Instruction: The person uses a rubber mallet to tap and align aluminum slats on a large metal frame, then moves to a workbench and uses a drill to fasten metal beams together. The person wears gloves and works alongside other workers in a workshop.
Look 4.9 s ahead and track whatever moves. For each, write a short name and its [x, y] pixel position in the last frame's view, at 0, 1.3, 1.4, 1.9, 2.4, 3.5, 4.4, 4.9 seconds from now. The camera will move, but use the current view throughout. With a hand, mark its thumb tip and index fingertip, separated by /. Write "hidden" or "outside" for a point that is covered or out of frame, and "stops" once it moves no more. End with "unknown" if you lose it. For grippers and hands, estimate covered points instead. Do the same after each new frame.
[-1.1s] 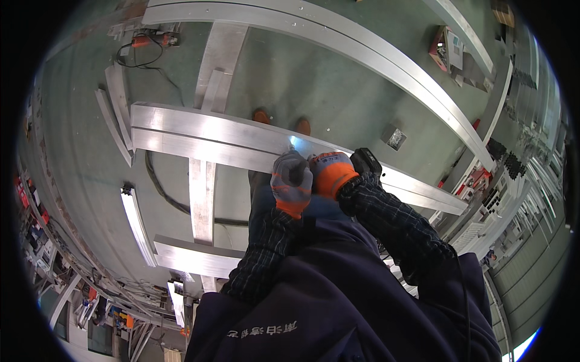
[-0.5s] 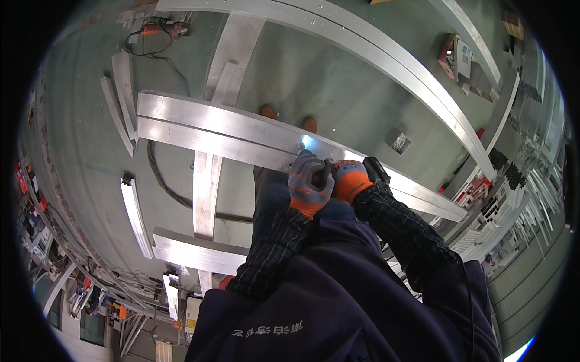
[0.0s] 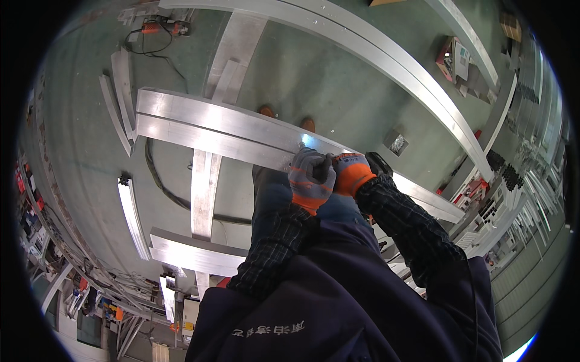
black cordless drill: [324, 167] [327, 173] [327, 172] [331, 172] [325, 172] [327, 166] [360, 151] [357, 139]
left hand: [328, 166]/[323, 161] [329, 170]/[324, 167] [330, 170]/[325, 166] [333, 165]/[328, 163] [327, 170]/[321, 165] [326, 160]/[322, 157] [292, 177]/[289, 174] [326, 163]/[323, 157]
right hand: [329, 180]/[332, 169] [323, 190]/[327, 176] [323, 190]/[327, 177] [332, 187]/[335, 169] [326, 186]/[332, 168] [329, 185]/[333, 162] [359, 164]/[359, 154] [353, 151]/[359, 144]

